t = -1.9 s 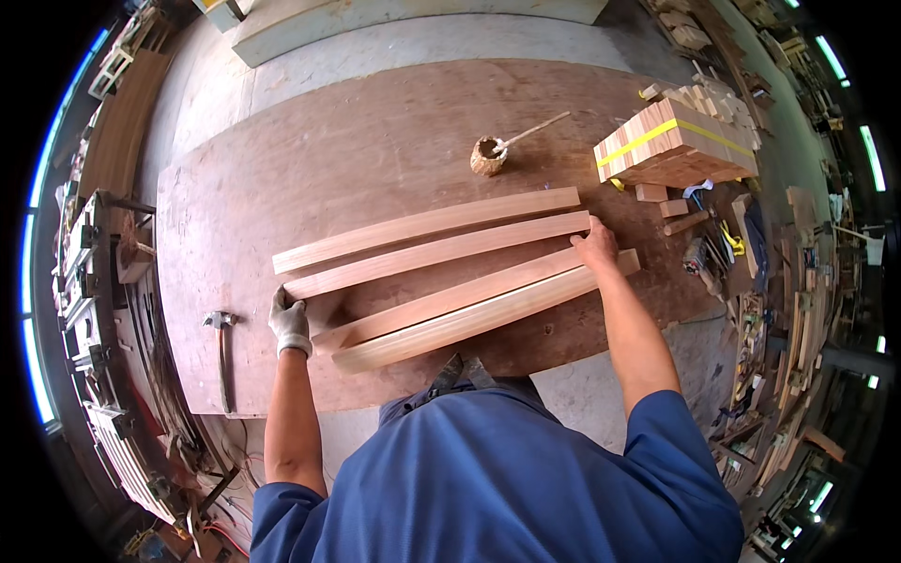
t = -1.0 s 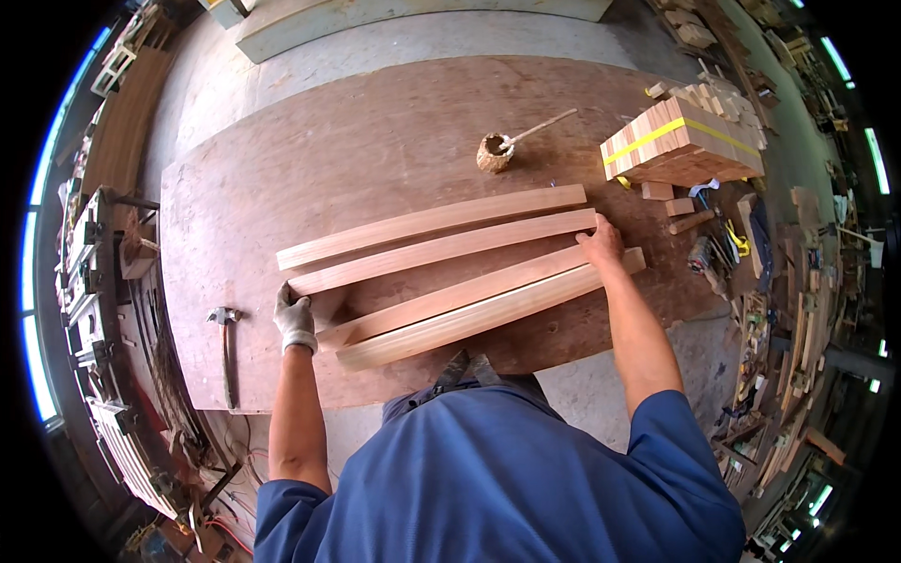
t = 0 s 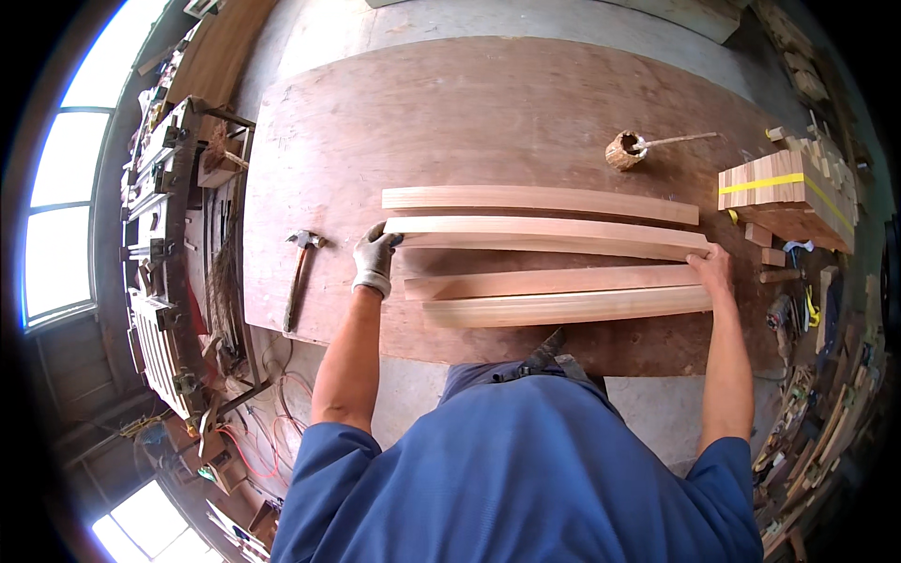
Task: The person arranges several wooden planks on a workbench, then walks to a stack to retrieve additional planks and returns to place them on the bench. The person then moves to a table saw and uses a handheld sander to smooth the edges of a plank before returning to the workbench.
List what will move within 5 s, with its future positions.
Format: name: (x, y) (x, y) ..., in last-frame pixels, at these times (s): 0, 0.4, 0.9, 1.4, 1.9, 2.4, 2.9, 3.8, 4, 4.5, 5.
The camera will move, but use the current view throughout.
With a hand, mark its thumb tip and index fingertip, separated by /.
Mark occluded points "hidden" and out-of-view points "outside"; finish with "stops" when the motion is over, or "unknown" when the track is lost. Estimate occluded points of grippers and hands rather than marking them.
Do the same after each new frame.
long wooden plank: (543, 197) (543, 197) (543, 197) (543, 197) (543, 197) (547, 216) (554, 177) (558, 147) stops
long wooden plank: (549, 232) (550, 237) (545, 243) (550, 228) (548, 217) (548, 236) (553, 196) (556, 168) stops
long pale wooden plank: (570, 307) (570, 307) (570, 307) (570, 307) (570, 307) (570, 307) (570, 307) (572, 311) (567, 308) (532, 305) (539, 285)
left hand: (392, 235)/(391, 222) (390, 225)/(391, 240) (389, 228)/(379, 244) (385, 232)/(385, 222) (388, 218)/(374, 206) (397, 215)/(394, 218) (411, 171)/(401, 180) (402, 244)/(401, 246) (411, 275)/(410, 272) (379, 282)/(382, 291) (353, 276)/(362, 261)
right hand: (690, 257)/(699, 248) (690, 244)/(698, 242) (689, 241)/(701, 250) (689, 258)/(699, 249) (680, 247)/(695, 237) (677, 264)/(699, 235) (681, 214)/(701, 199) (709, 275)/(723, 278) (700, 277)/(715, 281) (686, 293)/(681, 311) (717, 296)/(715, 278)

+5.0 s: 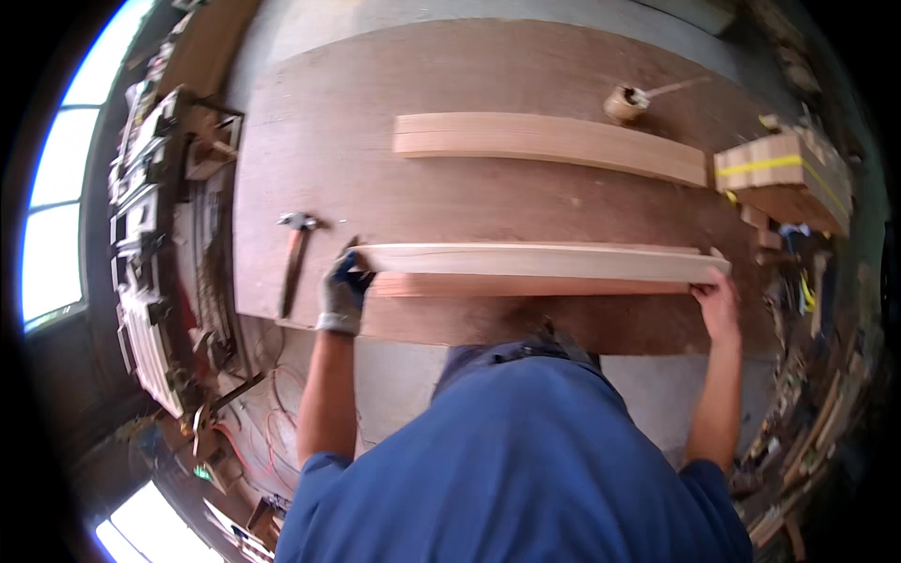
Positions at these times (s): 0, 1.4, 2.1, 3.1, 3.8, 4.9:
long wooden plank: (561, 256) (561, 256) (561, 256) (552, 245) (551, 231) (552, 190)
long pale wooden plank: (542, 260) (524, 242) (547, 220) (554, 169) stops
left hand: (350, 254)/(359, 238) (323, 218)/(356, 209) (373, 193)/(376, 197) (380, 232)/(379, 251) (372, 226)/(367, 205) (388, 214)/(382, 197)
right hand: (718, 272)/(714, 255) (693, 281)/(697, 250) (686, 252)/(695, 228) (696, 239)/(695, 254) (700, 267)/(709, 240) (695, 248)/(705, 226)

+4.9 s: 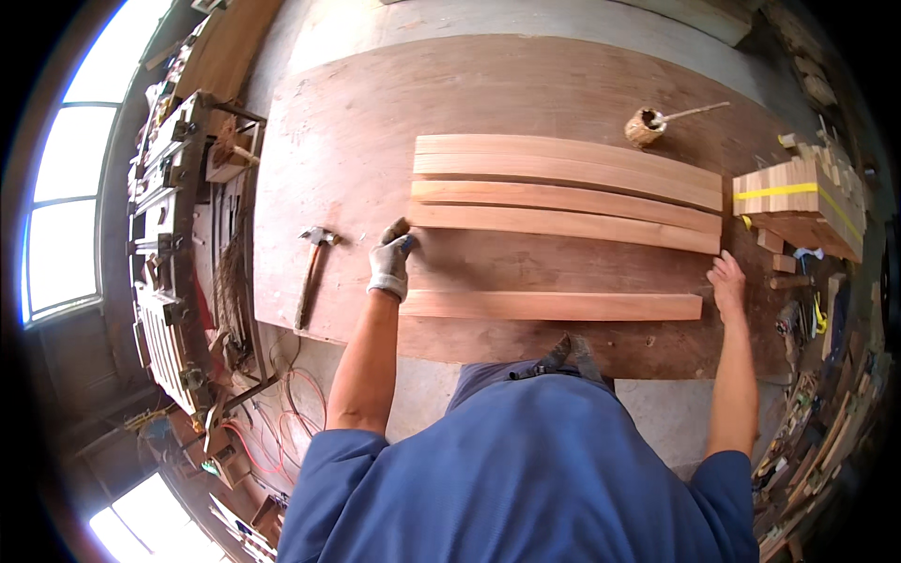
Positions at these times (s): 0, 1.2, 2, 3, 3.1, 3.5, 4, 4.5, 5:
long wooden plank: (567, 222) (567, 222) (567, 222) (567, 222) (567, 222) (567, 222) (567, 264) stops
long pale wooden plank: (570, 197) (570, 197) (570, 197) (570, 197) (570, 197) (570, 197) (570, 197) (569, 209) (567, 219)
long reddish wooden plank: (555, 305) (558, 293) (571, 284) (567, 248) (569, 246) (572, 236) (566, 284) stops
left hand: (407, 236)/(402, 218) (386, 278)/(393, 282) (404, 275)/(403, 240) (415, 239)/(406, 216) (418, 235)/(409, 213) (421, 220)/(418, 204) (401, 253)/(400, 242) (407, 190)/(408, 190) (378, 213)/(380, 201)
right hand: (709, 274)/(720, 251) (702, 296)/(700, 297) (742, 298)/(734, 286) (701, 268)/(704, 264) (702, 266)/(707, 260) (700, 255)/(710, 241) (698, 282)/(705, 280) (705, 228)/(711, 231) (728, 250)/(730, 244)

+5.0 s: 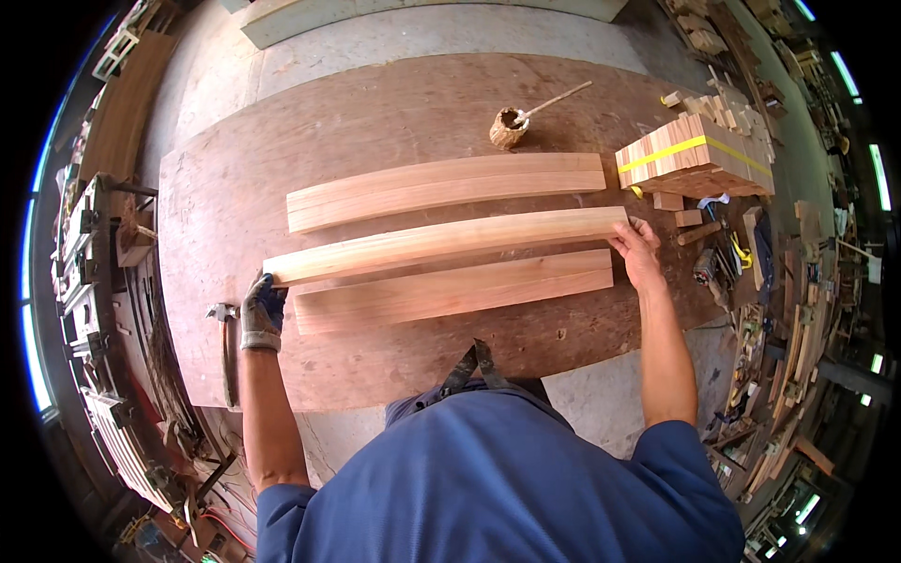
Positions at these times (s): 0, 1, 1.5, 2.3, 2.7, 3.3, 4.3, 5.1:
long wooden plank: (448, 190) (448, 190) (448, 190) (446, 194) (452, 213) (450, 228) (447, 252) (452, 244)
long pale wooden plank: (446, 239) (449, 247) (448, 259) stops
left hand: (267, 278)/(267, 265) (290, 285)/(287, 259) (295, 303)/(293, 278) (297, 232)/(295, 227) (277, 240)/(280, 240) (289, 270)/(283, 237) (290, 286)/(289, 261) (299, 294)/(294, 282)
right hand: (620, 226)/(623, 219) (608, 240)/(607, 220) (606, 238)/(607, 244) (594, 189)/(601, 186) (611, 192)/(617, 195) (610, 223)/(611, 197) (603, 232)/(602, 216) (624, 225)/(607, 231)

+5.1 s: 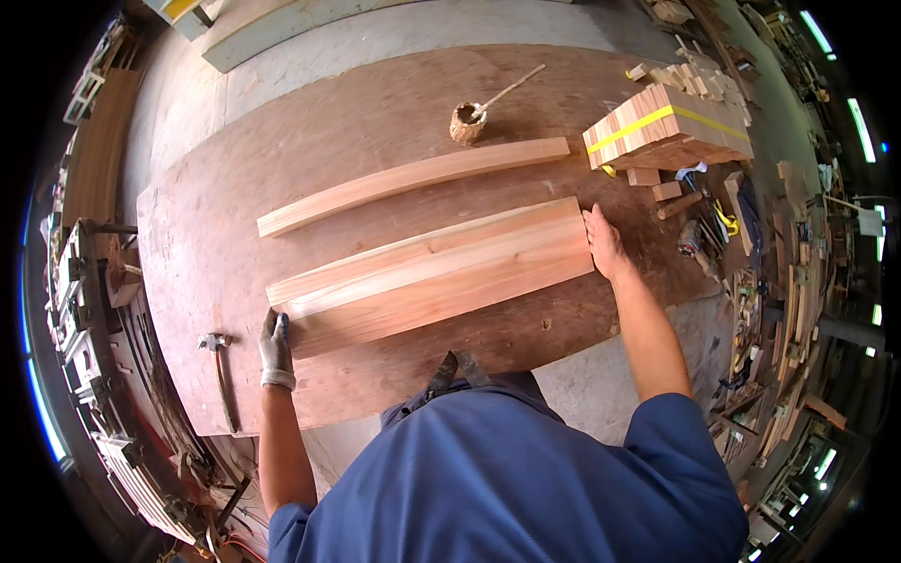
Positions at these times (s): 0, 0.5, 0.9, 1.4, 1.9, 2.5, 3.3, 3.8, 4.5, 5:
left hand: (282, 317)/(276, 304) (276, 314)/(275, 305) (274, 305)/(274, 296) (274, 303)/(273, 295) (277, 321)/(280, 312) (278, 327)/(280, 317) (284, 325)/(282, 314) (289, 350)/(278, 339) (309, 358)/(292, 344) (312, 356)/(295, 341)

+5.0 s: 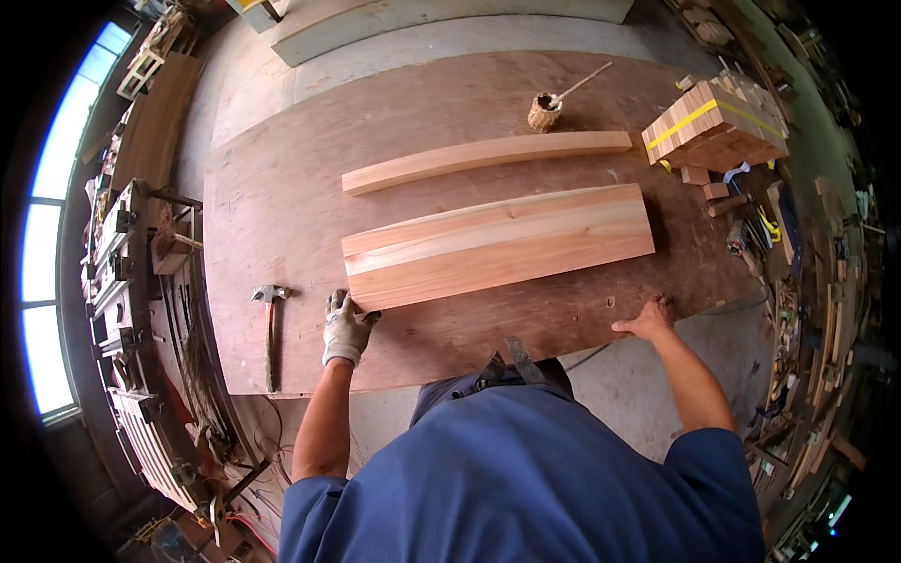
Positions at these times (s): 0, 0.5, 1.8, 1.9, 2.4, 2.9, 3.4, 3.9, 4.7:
long wooden plank: (494, 214) (494, 214) (496, 174) (493, 172) (497, 167) (497, 167) hidden hidden hidden
long wooden plank: (500, 255) (500, 255) (501, 212) (497, 211) (501, 204) (501, 204) hidden hidden hidden
long pale wooden plank: (497, 234) (497, 234) (498, 192) (495, 190) (500, 185) (500, 185) hidden hidden hidden
long reddish wooden plank: (503, 274) (503, 274) (504, 232) (500, 231) (503, 223) (503, 223) hidden hidden hidden
left hand: (375, 317)/(360, 299) (376, 317)/(358, 294) (374, 274)/(359, 260) (371, 273)/(356, 260) (383, 284)/(348, 268) (449, 318)/(433, 284) (536, 367)/(528, 337) (562, 394)/(564, 390) (629, 442)/(623, 437)
right hand: (617, 330)/(659, 294) (619, 330)/(655, 295) (560, 224)/(558, 230) (558, 223)/(556, 228) (565, 325)/(567, 334) (550, 461)/(544, 471) (546, 497)/(538, 501) (530, 527)/(521, 528) (552, 539)/(545, 538)

